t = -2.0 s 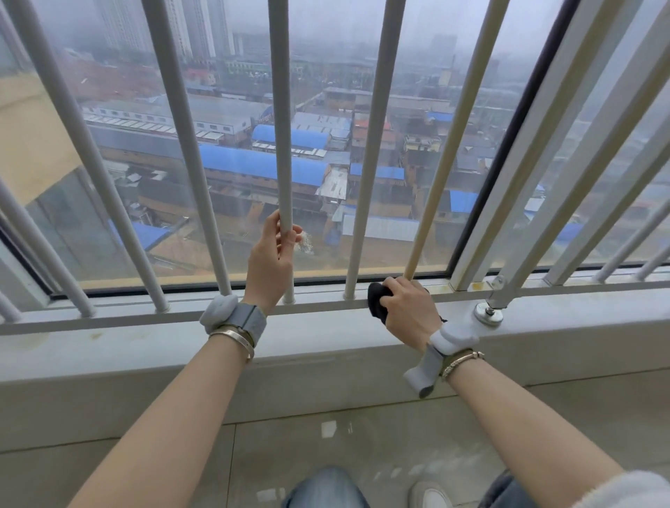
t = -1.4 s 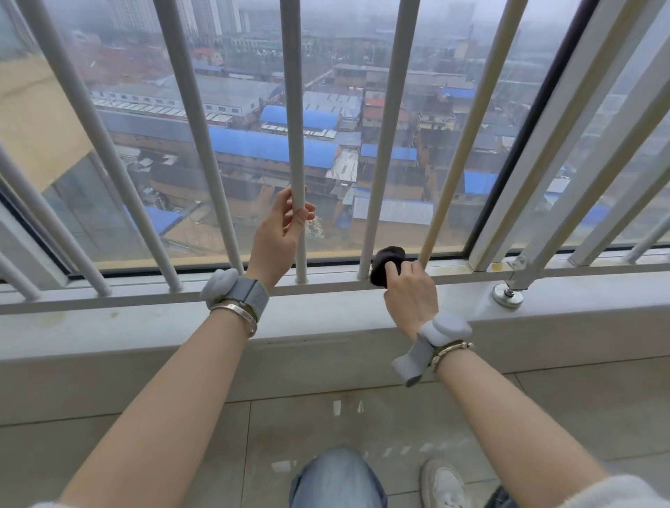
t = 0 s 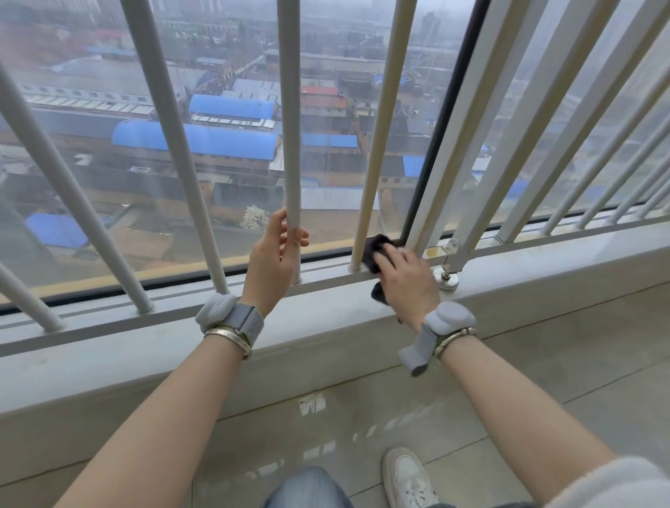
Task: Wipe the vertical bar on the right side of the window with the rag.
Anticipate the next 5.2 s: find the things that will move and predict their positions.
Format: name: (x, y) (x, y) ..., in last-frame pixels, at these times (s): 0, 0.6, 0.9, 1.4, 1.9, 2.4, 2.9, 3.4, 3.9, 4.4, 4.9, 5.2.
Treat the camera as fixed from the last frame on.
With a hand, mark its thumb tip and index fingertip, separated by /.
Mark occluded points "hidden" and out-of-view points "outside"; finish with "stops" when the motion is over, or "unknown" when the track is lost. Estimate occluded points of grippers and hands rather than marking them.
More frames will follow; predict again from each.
black rag: (377, 260) (374, 265) (406, 218) outside outside outside (380, 92) (369, 228) (357, 256) (377, 264) (358, 269) (423, 251)
left hand: (298, 228)/(297, 212) (298, 230)/(298, 215) (302, 223)/(295, 184) outside outside outside (297, 38)/(300, 13) (303, 152)/(285, 118) (300, 191)/(284, 165) (300, 191)/(286, 164) (301, 192)/(287, 167) (339, 181)/(327, 139)
right hand: (384, 279)/(382, 259) (381, 272)/(371, 258) (411, 204)/(407, 194) outside outside outside (380, 72)/(379, 62) (363, 219)/(360, 213) (351, 258)/(347, 253) (387, 267)/(375, 258) (374, 284)/(359, 274) (422, 253)/(415, 240)

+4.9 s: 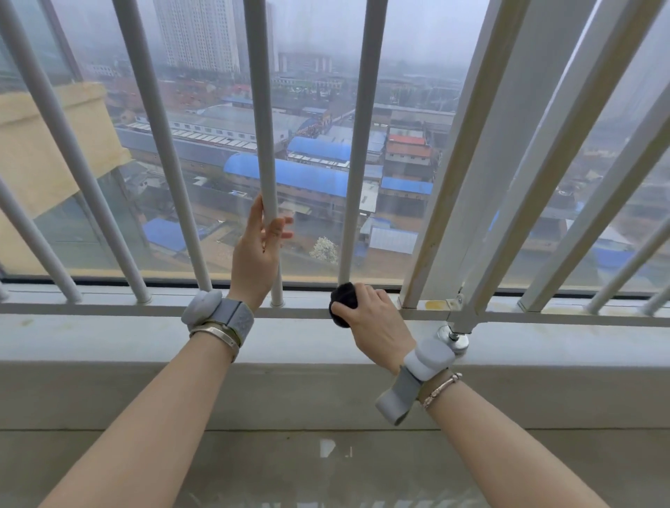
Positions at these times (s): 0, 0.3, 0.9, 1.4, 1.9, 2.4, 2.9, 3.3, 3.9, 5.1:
black rag: (343, 304) (402, 296) (534, 29) outside outside outside (510, 14) (507, 42) (457, 169) (414, 282)
left hand: (282, 216)/(275, 193) (308, 209)/(297, 169) (380, 92)/(359, 41) outside outside outside outside (385, 75)/(375, 8) (369, 140)/(362, 125) (363, 207)/(362, 205)
right hand: (359, 323)/(342, 309) (403, 299)/(392, 282) (539, 38)/(508, 6) outside outside outside (464, 69)/(473, 61) (471, 33)/(473, 36) (424, 176)/(433, 164) (416, 297)/(390, 271)

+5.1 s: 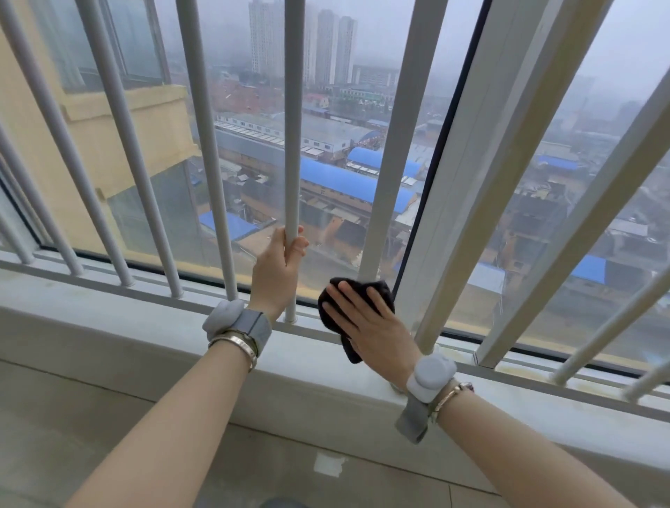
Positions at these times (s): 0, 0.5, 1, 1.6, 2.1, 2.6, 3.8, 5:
black rag: (354, 312) (373, 355) (379, 343) (379, 334) (399, 405) (438, 311) (440, 345) (455, 375)
left hand: (301, 234)/(303, 231) (301, 237)/(302, 244) (298, 246)/(299, 238) (376, 278)/(370, 263) stops
right hand: (355, 327)/(331, 298) (386, 355)/(366, 335) (397, 355)/(383, 333) (382, 350)/(386, 349) (419, 429)/(398, 395) (439, 335)/(429, 299) (437, 349)/(443, 330) (462, 373)/(453, 349)

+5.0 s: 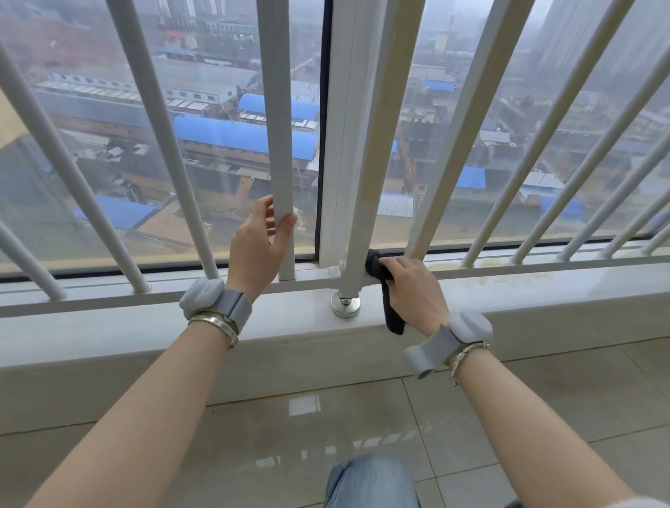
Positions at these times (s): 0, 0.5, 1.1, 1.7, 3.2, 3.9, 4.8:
black rag: (387, 285) (413, 156) outside outside (400, 16) (377, 138) (395, 117)
left hand: (292, 214)/(281, 197) (306, 90)/outside outside outside (301, 55)/outside (300, 74)/(246, 6) (287, 147)/(289, 152)
right hand: (393, 281)/(381, 263) (410, 146)/(420, 121) outside outside (393, 25)/outside (376, 116)/(363, 97) (376, 125)/(356, 99)

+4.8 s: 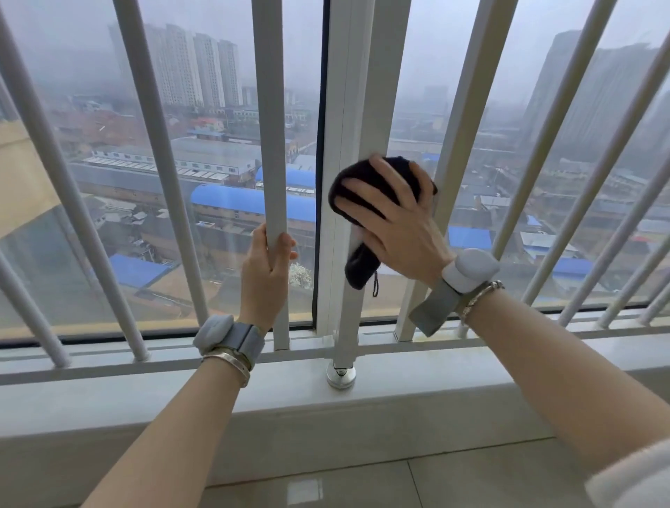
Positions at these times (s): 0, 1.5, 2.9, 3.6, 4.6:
black rag: (375, 209) outside (511, 104) (461, 223) (439, 242)
left hand: (283, 233)/(286, 236) (415, 67)/outside (403, 102)/(369, 35) (384, 195)/(352, 159) (368, 267)/(344, 255)
right hand: (360, 216)/(342, 196) outside (508, 108)/(478, 98) (454, 236)/(437, 231) (427, 261)/(414, 233)

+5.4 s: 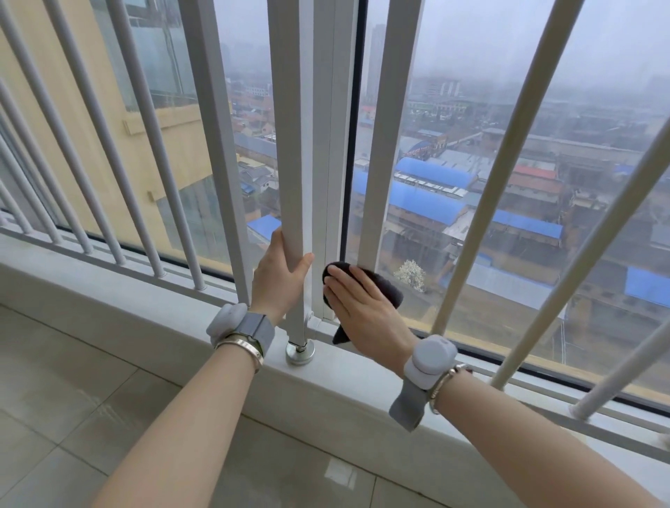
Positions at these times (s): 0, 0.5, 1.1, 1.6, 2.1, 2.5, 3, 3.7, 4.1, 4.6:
black rag: (358, 291) (396, 357) (411, 357) (455, 386) (487, 387) (477, 383) (538, 262) outside outside (517, 154)
left hand: (311, 251)/(294, 232) (300, 276)/(280, 244) (375, 279)/(362, 267) (377, 280)/(362, 274) (378, 280)/(366, 280) (376, 279)/(364, 276) (401, 192)/(357, 141) (420, 38)/outside (420, 34)/outside (404, 146)/(373, 109)
right hand: (339, 308)/(335, 286) (395, 370)/(375, 347) (400, 357)/(395, 347) (455, 397)/(437, 376) (479, 407)/(472, 375) (468, 417)/(463, 375) (547, 268)/(529, 242) outside outside (495, 188)/(472, 190)

